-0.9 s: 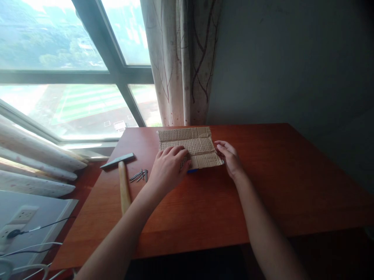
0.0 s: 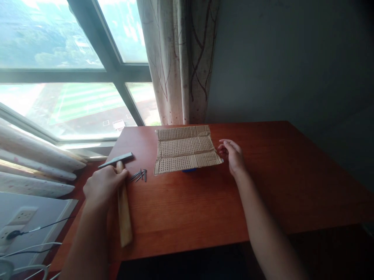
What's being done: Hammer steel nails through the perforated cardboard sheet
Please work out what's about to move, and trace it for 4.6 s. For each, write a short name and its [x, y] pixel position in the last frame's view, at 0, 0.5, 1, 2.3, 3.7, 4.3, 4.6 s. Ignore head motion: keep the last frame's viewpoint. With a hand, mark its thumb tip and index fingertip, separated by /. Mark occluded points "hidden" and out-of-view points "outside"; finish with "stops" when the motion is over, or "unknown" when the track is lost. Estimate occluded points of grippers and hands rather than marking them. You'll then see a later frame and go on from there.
wooden-handled hammer: [123, 198] [124, 190] [234, 175] [245, 169] [239, 165] stops
left hand: [128, 168]/[120, 178] [123, 148]/[130, 151] [192, 158]/[197, 158] [151, 150]/[147, 144] [167, 152]/[170, 147] [157, 150]/[155, 140] [180, 170]/[188, 160]
right hand: [224, 141]/[221, 143] [234, 144]/[225, 146] [229, 177]/[226, 168] [242, 167]/[244, 163] [210, 155]/[210, 157] stops

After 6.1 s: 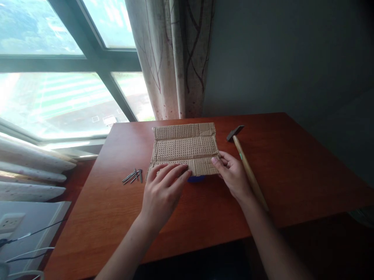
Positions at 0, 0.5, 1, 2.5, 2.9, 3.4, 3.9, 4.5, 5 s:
left hand: [183, 179]/[193, 173] [184, 179]/[193, 173] [185, 179]/[193, 174] [127, 177]/[127, 172] [131, 180]/[130, 178] [134, 178]/[133, 177] [140, 176]/[138, 174] [135, 182]/[136, 176] [136, 184]/[137, 175]
right hand: [213, 158]/[210, 154] [213, 159]/[210, 154] [207, 169]/[203, 162] [208, 173]/[203, 166] [215, 171]/[209, 162] [217, 169]/[211, 161] [219, 169]/[212, 161] stops

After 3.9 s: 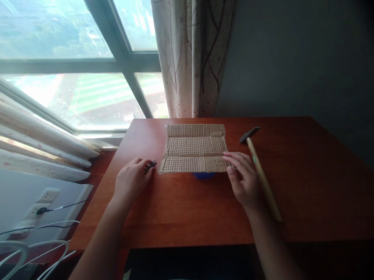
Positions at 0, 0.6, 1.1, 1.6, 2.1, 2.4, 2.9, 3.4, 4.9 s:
left hand: [152, 167]/[151, 165] [148, 172]/[149, 167] [149, 174]/[150, 166] [151, 173]/[154, 167] [156, 172]/[155, 168] [153, 164]/[154, 164] [154, 164]/[154, 164] [152, 165]/[154, 167] [163, 162]/[159, 162]

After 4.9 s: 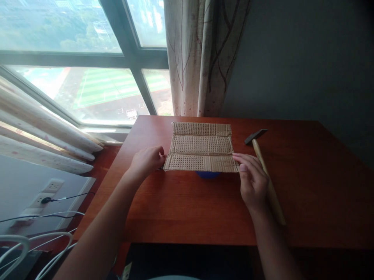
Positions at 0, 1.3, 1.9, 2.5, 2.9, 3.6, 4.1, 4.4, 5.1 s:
bunch of steel nails: [161, 164] [159, 165] [157, 164] [155, 164] [153, 166] [152, 167] [157, 166] stops
left hand: [168, 159]/[163, 158] [159, 162]/[160, 159] [157, 165]/[160, 164] [155, 165]/[157, 163] [154, 168]/[155, 165] [153, 170]/[155, 167] [157, 166]/[158, 168] [158, 167]/[157, 170] [163, 163]/[164, 161]

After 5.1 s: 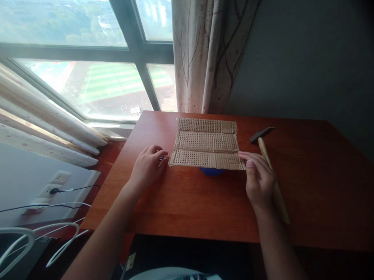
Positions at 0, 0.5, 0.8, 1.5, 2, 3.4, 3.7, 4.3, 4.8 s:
left hand: [167, 159]/[168, 156] [163, 156]/[165, 155] [157, 168]/[157, 159] [149, 165]/[148, 164] [150, 167]/[149, 168] [167, 152]/[167, 145] [165, 149]/[165, 144] [161, 162]/[160, 153] [157, 164]/[156, 164]

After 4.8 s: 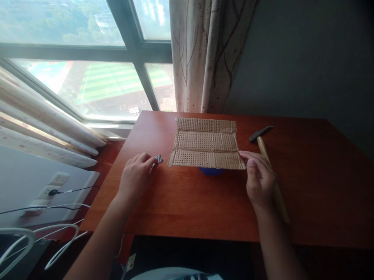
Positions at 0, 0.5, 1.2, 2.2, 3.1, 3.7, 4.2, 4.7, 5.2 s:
single steel nail: hidden hidden [164, 153] [208, 147] [209, 149] [209, 156] stops
left hand: [156, 164]/[156, 164] [157, 163]/[157, 164] [164, 155]/[160, 150] [207, 147]/[206, 147] [207, 148]/[207, 149] [208, 153]/[208, 154] stops
right hand: [252, 162]/[239, 156] [253, 162]/[240, 156] [245, 163]/[239, 155] [252, 157]/[246, 150] [241, 159]/[237, 155] [240, 162]/[236, 159] [240, 161]/[235, 159] [239, 162]/[235, 159] [271, 150]/[271, 148]

